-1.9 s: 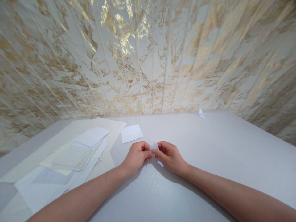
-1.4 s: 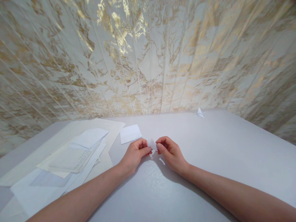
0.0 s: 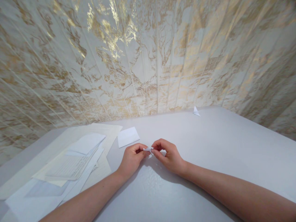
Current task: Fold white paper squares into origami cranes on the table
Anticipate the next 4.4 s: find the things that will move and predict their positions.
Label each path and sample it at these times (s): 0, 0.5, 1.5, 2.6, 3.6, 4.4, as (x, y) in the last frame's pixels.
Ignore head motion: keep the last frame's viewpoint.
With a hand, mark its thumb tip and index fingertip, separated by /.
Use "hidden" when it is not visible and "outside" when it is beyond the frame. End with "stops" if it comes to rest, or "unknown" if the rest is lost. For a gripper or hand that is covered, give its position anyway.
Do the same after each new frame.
small white origami crane: (149, 150) (149, 150) (148, 149) (146, 144) (147, 139) (145, 138)
left hand: (149, 152)/(149, 152) (149, 152)/(149, 152) (151, 152)/(146, 152) (150, 146)/(146, 145) (153, 142)/(150, 143) (153, 141)/(150, 142)
right hand: (153, 150)/(153, 151) (153, 150)/(152, 152) (151, 148)/(154, 150) (149, 150)/(152, 148) (150, 142)/(153, 141) (149, 141)/(151, 142)

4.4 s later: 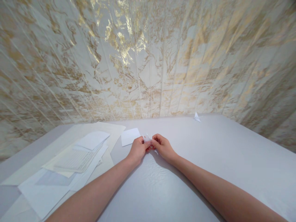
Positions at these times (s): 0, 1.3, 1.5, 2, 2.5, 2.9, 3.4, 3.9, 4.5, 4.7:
small white origami crane: (147, 139) (152, 139) (152, 140) (152, 140) (152, 140) (153, 140) (151, 139) (151, 138) (154, 138) (153, 140)

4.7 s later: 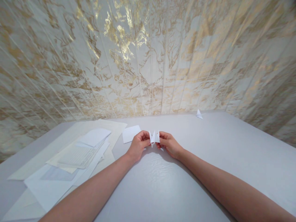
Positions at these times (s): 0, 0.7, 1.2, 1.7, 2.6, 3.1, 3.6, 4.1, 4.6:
left hand: (154, 141)/(151, 137) (152, 140)/(148, 138) (151, 138)/(149, 141) (151, 138)/(148, 141) (151, 138)/(151, 138) (152, 139)/(151, 138) (151, 137)/(150, 137) stops
right hand: (155, 140)/(158, 142) (156, 137)/(156, 140) (155, 139)/(156, 137) (155, 138)/(156, 135) (155, 142)/(154, 142) (154, 142)/(157, 144) (155, 141)/(155, 144) (157, 139)/(154, 140) (158, 138)/(154, 139)

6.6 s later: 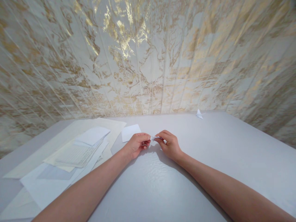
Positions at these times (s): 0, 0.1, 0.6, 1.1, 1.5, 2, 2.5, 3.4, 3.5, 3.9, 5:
left hand: (152, 139)/(150, 140) (152, 139)/(150, 140) (149, 136)/(151, 134) (149, 136)/(151, 135) (149, 137)/(151, 137) (150, 138)/(151, 138) (149, 139)/(151, 143) (151, 137)/(145, 132) (150, 137)/(144, 131) (150, 137)/(145, 134) (152, 137)/(152, 138)
right hand: (156, 138)/(154, 140) (156, 137)/(155, 140) (157, 137)/(156, 140) (156, 137)/(156, 141) (156, 137)/(156, 142) (155, 138)/(156, 142) (154, 139)/(155, 143) (155, 139)/(156, 143) (155, 139)/(156, 143) (153, 140)/(156, 145) (155, 137)/(157, 141)

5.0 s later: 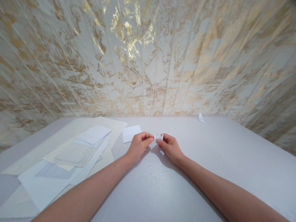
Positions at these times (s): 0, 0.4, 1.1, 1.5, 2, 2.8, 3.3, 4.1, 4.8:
left hand: (154, 139)/(153, 140) (153, 140)/(153, 140) (152, 140)/(153, 144) (152, 139)/(154, 141) (151, 139)/(152, 143) (153, 141)/(153, 144) (152, 141)/(152, 144) (151, 145)/(150, 146) (153, 142)/(151, 144)

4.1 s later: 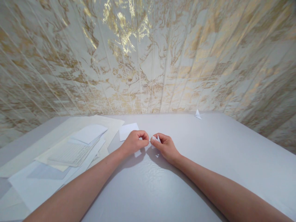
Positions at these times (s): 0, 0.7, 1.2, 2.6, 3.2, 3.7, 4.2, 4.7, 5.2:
small white origami crane: (155, 139) (156, 139) (157, 138) (151, 138) (149, 137) (150, 138) (148, 137) (148, 134) (150, 136)
left hand: (147, 142)/(147, 144) (150, 140)/(148, 142) (151, 137)/(150, 139) (151, 136)/(147, 137) (153, 141)/(149, 137) (152, 139)/(147, 138) (152, 137)/(146, 137) (151, 137)/(145, 135) (155, 137)/(150, 139)
right hand: (150, 140)/(153, 143) (150, 140)/(153, 144) (151, 137)/(154, 143) (155, 135)/(155, 138) (154, 137)/(156, 139) (154, 136)/(156, 138) (152, 138)/(154, 139) (150, 139)/(154, 135) (154, 137)/(154, 140)

